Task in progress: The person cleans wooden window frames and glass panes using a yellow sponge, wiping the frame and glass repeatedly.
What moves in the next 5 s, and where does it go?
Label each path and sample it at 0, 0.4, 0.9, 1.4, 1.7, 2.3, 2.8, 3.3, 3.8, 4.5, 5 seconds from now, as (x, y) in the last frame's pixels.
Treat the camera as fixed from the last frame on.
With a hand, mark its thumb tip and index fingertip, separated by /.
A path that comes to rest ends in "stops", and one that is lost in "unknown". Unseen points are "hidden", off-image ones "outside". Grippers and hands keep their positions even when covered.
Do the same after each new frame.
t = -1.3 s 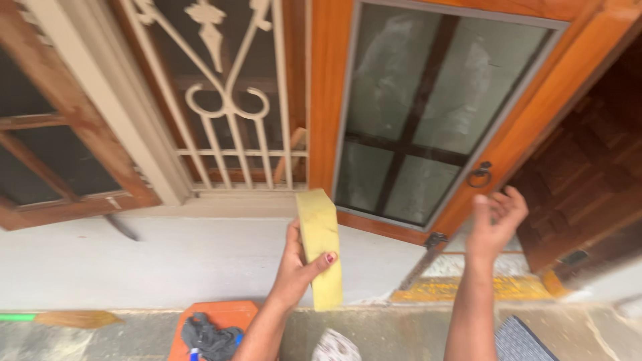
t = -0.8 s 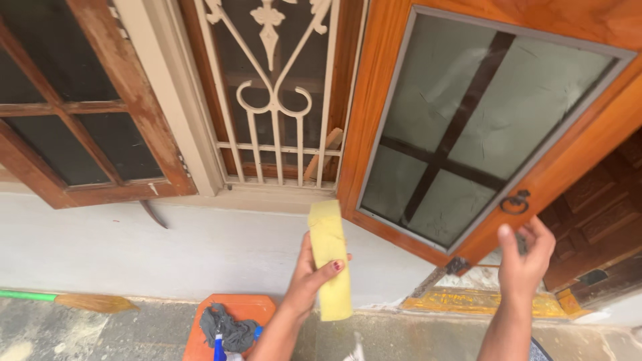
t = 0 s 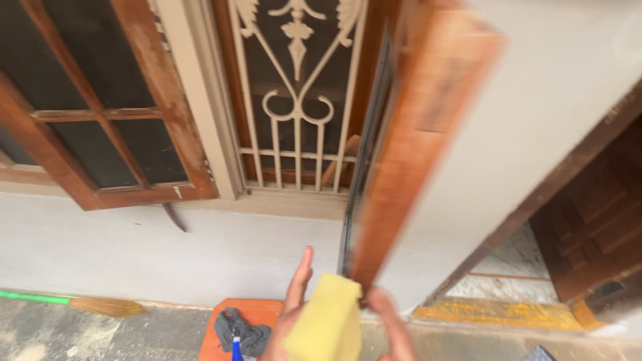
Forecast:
yellow sponge: (327, 321) (229, 249) (216, 248) (262, 131) (310, 130) (246, 168) (259, 139) (226, 52) (317, 63) (349, 160) (321, 168)
wooden window shutter with glass panes: (401, 135) (279, 121) (281, 113) (281, 108) (285, 106) (289, 109) (286, 99) (283, 109) (283, 110) (290, 115) (286, 112)
left hand: (325, 317)/(332, 299) (241, 262)/(230, 215) (243, 226)/(213, 212) (215, 217)/(198, 204) (213, 217)/(196, 204) (208, 209)/(195, 195) stops
right hand: (383, 339)/(372, 285) (252, 267)/(260, 229) (225, 278)/(220, 250) (248, 152)/(226, 135) (287, 146)/(266, 147) (260, 184)/(246, 151) (246, 151)/(223, 137) (224, 80)/(187, 61) (320, 80)/(321, 62) (354, 147)/(350, 135) (321, 181)/(323, 153)

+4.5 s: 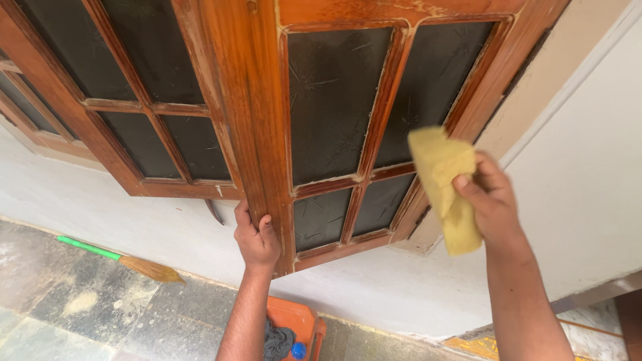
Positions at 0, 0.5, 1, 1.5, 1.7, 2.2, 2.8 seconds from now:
yellow sponge: (444, 188) (400, 187) (368, 224) (387, 203) (378, 226) (423, 191) (344, 243)
wooden window shutter with glass panes: (371, 115) (367, 111) (367, 119) (368, 118) (366, 116) (357, 119) (356, 129)
left hand: (267, 217)/(254, 197) (266, 215)/(253, 197) (265, 214)/(252, 198) (265, 214)/(253, 198) (266, 218)/(252, 200) (267, 227)/(251, 208) (263, 241)/(258, 216)
right hand: (456, 174)/(451, 156) (396, 201)/(407, 170) (361, 234)/(369, 214) (385, 222)/(389, 195) (373, 231)/(392, 214) (417, 200)/(435, 173) (345, 260)/(350, 229)

